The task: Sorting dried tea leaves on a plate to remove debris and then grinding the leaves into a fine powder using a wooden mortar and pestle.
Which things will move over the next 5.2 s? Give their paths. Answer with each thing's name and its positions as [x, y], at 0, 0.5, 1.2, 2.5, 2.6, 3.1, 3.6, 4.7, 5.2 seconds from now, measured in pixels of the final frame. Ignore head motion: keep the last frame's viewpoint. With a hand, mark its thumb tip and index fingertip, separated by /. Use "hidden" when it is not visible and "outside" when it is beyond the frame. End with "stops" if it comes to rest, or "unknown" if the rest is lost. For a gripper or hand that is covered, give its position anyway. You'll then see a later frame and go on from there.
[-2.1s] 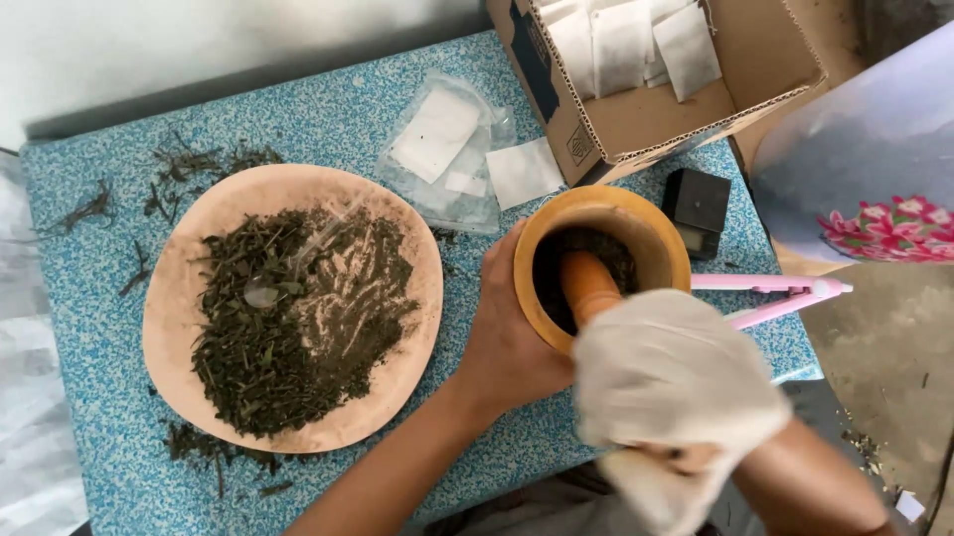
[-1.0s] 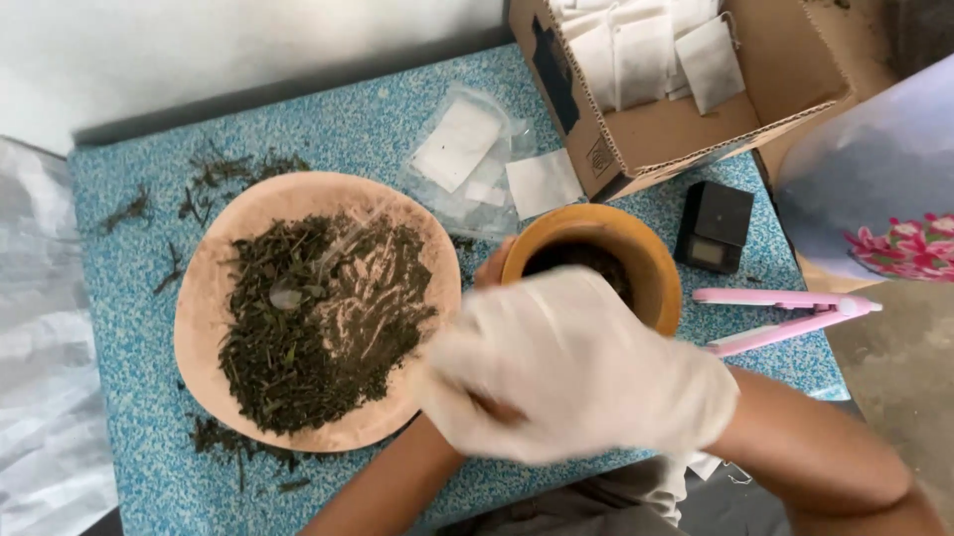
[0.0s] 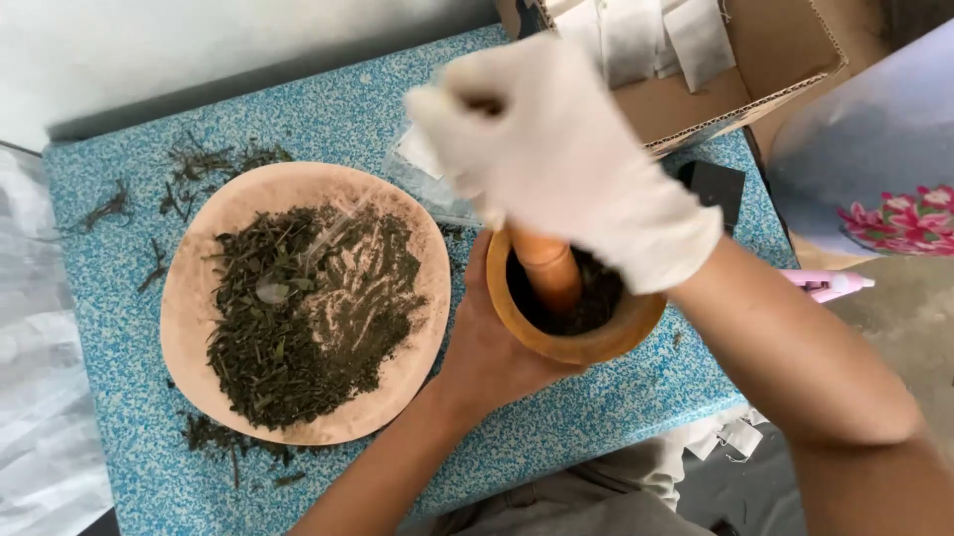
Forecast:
wooden pestle: [537, 238] [575, 333] [580, 201] [680, 304] [609, 279] [630, 215] [645, 314] [644, 236] [630, 338]
left hand: [592, 342]/[513, 245] [587, 347]/[492, 225] [596, 354]/[494, 228] [598, 350]/[499, 217] [607, 344]/[515, 215] [600, 353]/[493, 231] [602, 350]/[492, 228] [600, 359]/[500, 227] [605, 355]/[501, 226]
right hand: [419, 102]/[474, 174] [553, 433]/[579, 435] [585, 22]/[591, 105] [781, 303]/[731, 224] [694, 308]/[651, 313] [682, 121]/[685, 158] [873, 343]/[775, 378] [762, 80]/[751, 153] [736, 388]/[733, 432]

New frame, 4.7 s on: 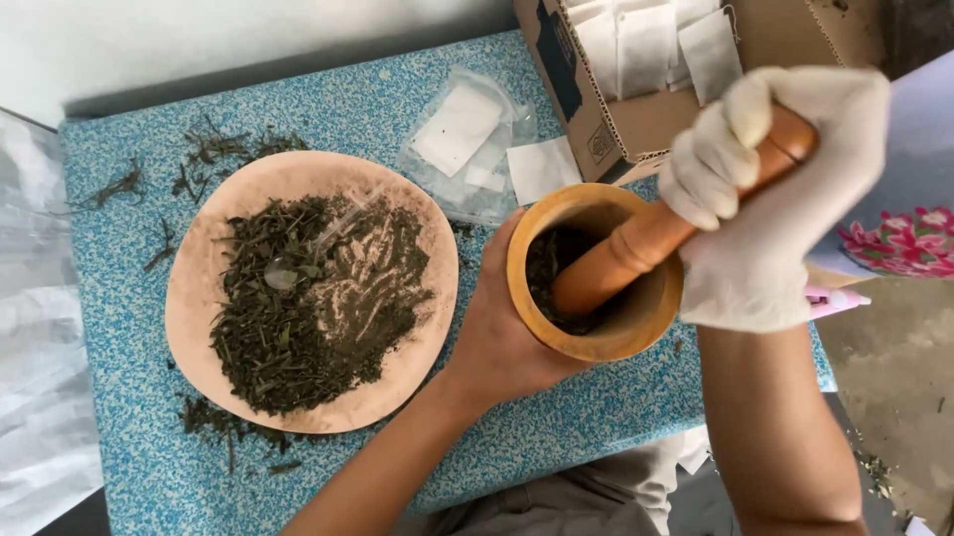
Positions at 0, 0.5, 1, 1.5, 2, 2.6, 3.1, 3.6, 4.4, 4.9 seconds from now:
wooden pestle: [663, 226] [645, 325] [547, 223] [684, 233] [618, 317] [614, 184] [685, 291] [563, 238] [702, 281] [455, 255]
wooden mortar: [595, 274] [593, 269] [587, 276] [601, 261] [594, 259] [598, 258] [606, 260] [678, 239] [610, 267] [638, 239]
left hand: [606, 352]/[516, 216] [612, 349]/[517, 216] [605, 347]/[512, 208] [611, 339]/[528, 208] [602, 346]/[515, 210] [607, 338]/[521, 211] [611, 340]/[527, 211] [537, 272]/[517, 237] [623, 341]/[535, 210] [616, 337]/[531, 224]
right hand: [788, 79]/[774, 148] [750, 373]/[741, 421] [467, 128]/[474, 171] [847, 158]/[835, 175] [644, 449]/[657, 440] [641, 15]/[627, 75] [842, 345]/[827, 343] [498, 210]/[537, 272] [945, 259]/[796, 260] [400, 221]/[482, 263]

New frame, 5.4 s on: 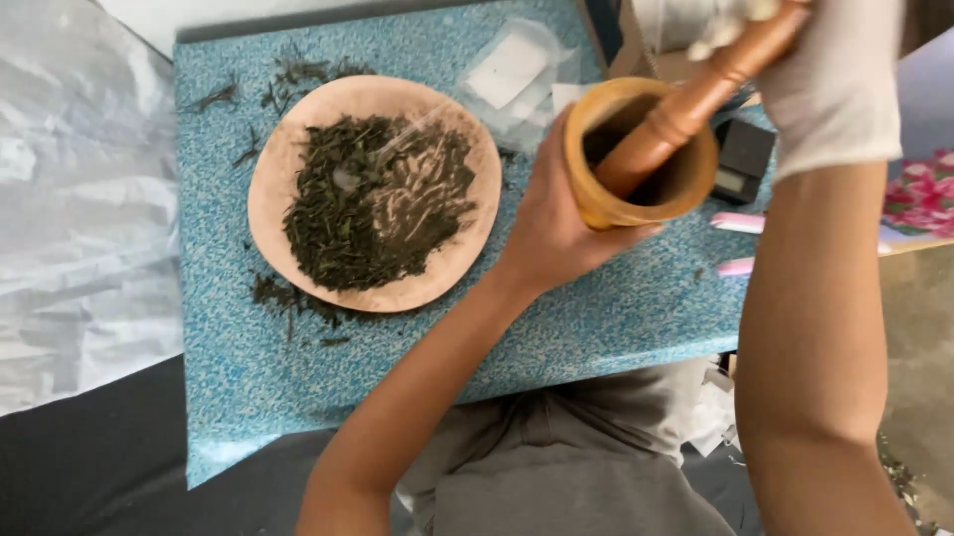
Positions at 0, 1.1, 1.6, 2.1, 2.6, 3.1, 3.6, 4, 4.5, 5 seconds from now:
wooden pestle: hidden [646, 92] [705, 120] [643, 164] [620, 110] [712, 132] [566, 162] [687, 96] [685, 182] [621, 179]
wooden mortar: [638, 155] [630, 156] [634, 162] [638, 168] [635, 170] [635, 170] [631, 178] [647, 170] stops
left hand: [655, 232]/[584, 108] [641, 233]/[589, 103] [642, 236]/[576, 110] [631, 231]/[566, 121] [646, 240]/[572, 114] [644, 243]/[568, 116] [551, 190]/[559, 154] [648, 245]/[579, 120] [655, 256]/[579, 129] [603, 209]/[569, 142]

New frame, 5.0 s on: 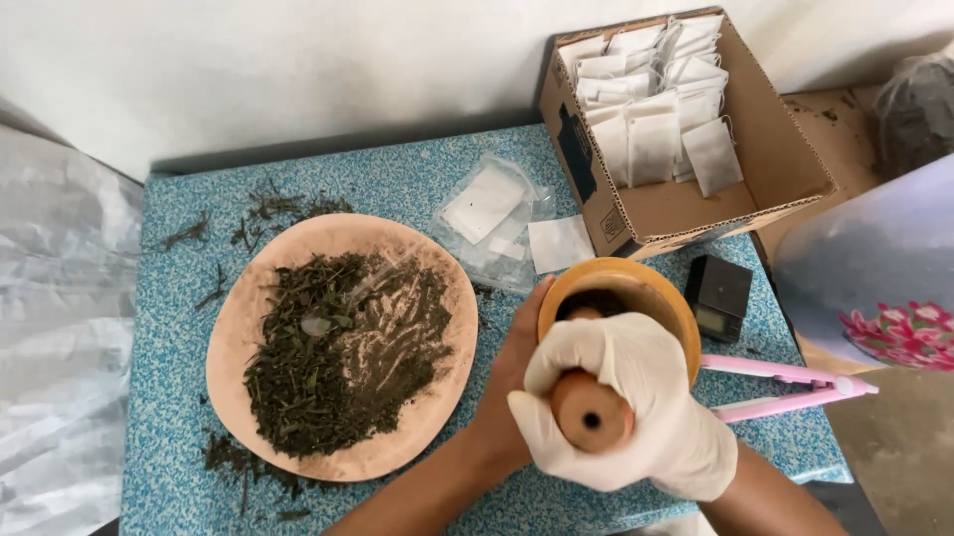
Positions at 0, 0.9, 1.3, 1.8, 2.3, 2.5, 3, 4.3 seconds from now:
wooden pestle: [589, 380] [646, 326] [638, 336] [661, 321] [628, 317] [610, 289] [611, 301] [607, 283]
wooden mortar: [620, 325] [576, 322] [574, 312] [578, 310] [577, 313] [579, 316] [569, 325] [576, 317]
left hand: [578, 364]/[541, 285] [610, 386]/[498, 280] [607, 380]/[507, 264] [622, 370]/[542, 261] [608, 388]/[502, 273] [608, 385]/[507, 277] stops
right hand: [518, 399]/[547, 392] [671, 362]/[637, 360] [611, 351]/[625, 369] [689, 309]/[681, 319] [598, 282]/[596, 319] [584, 257]/[590, 293] [572, 277]/[583, 297] [596, 249]/[599, 287]

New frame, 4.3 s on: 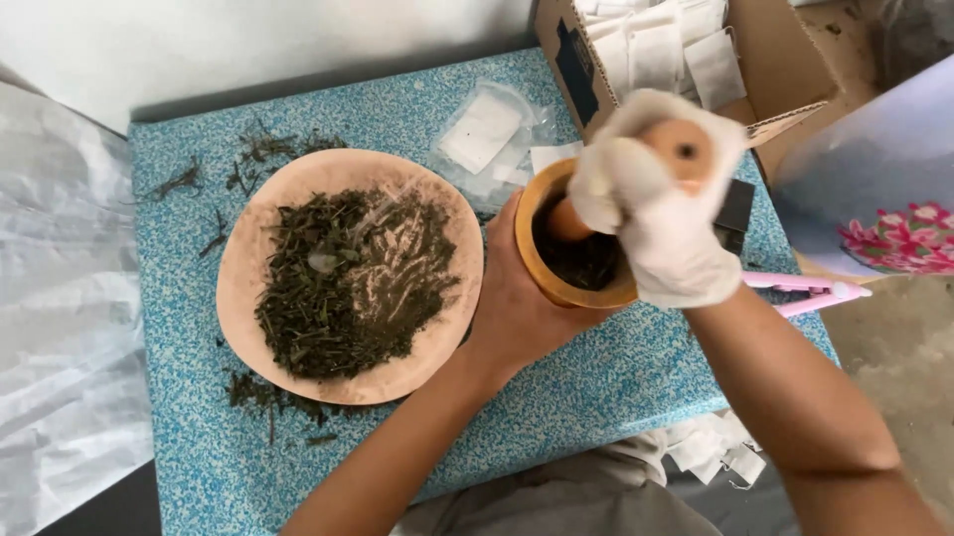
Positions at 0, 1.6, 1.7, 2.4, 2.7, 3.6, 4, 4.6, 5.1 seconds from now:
wooden pestle: [626, 182] [638, 208] [651, 211] [610, 196] [660, 186] [646, 199] [662, 248] [627, 219] [635, 224]
left hand: [621, 308]/[521, 201] [610, 299]/[513, 198] [610, 296]/[507, 194] [615, 296]/[510, 200] [610, 300]/[506, 205] [619, 301]/[512, 202] [627, 295]/[539, 186] [611, 294]/[514, 193] [594, 315]/[478, 202]
right hand: [614, 149]/[619, 186] [669, 261]/[689, 223] [713, 233]/[709, 210] [634, 189]/[605, 188] [780, 198]/[769, 166] [697, 208]/[679, 203] [751, 260]/[691, 265] [704, 191]/[678, 229] [704, 223]/[721, 214]

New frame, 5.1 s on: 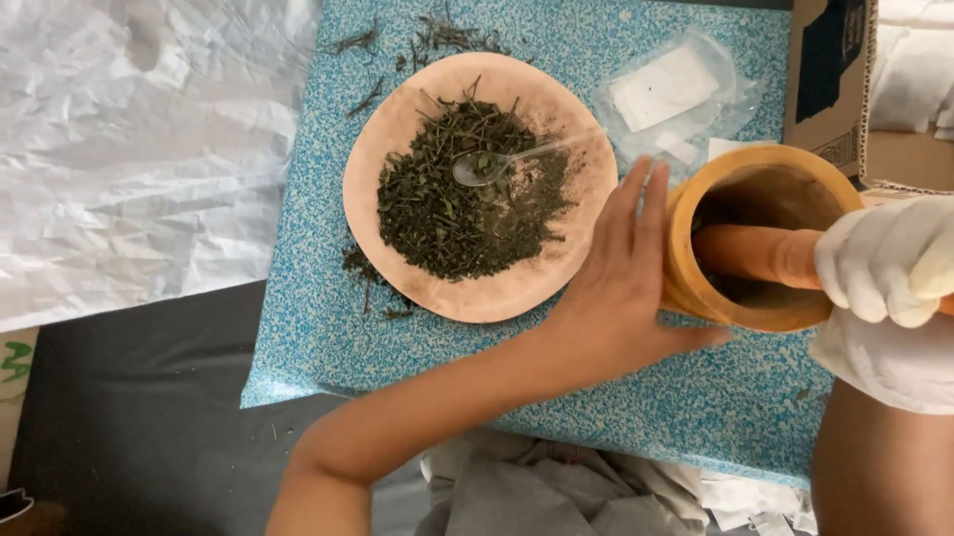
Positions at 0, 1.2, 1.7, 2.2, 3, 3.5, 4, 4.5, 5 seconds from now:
clear plastic spoon: [516, 156] [516, 156] [516, 156] [516, 156] [503, 55] [559, 191] stops
left hand: [731, 336]/[666, 172] [455, 145]/[442, 140] [474, 211]/[459, 202] [464, 156]/[459, 161] [500, 60]/[501, 46] [547, 145]/[525, 127] [466, 189]/[469, 180] [445, 108]/[449, 105] [447, 169]/[427, 157]
right hand: [931, 293]/[949, 290] [876, 315]/[896, 319] [901, 327]/[921, 333] [904, 327]/[941, 322] outside [934, 300]/outside [952, 325]/outside [941, 332]/outside [953, 304]/outside

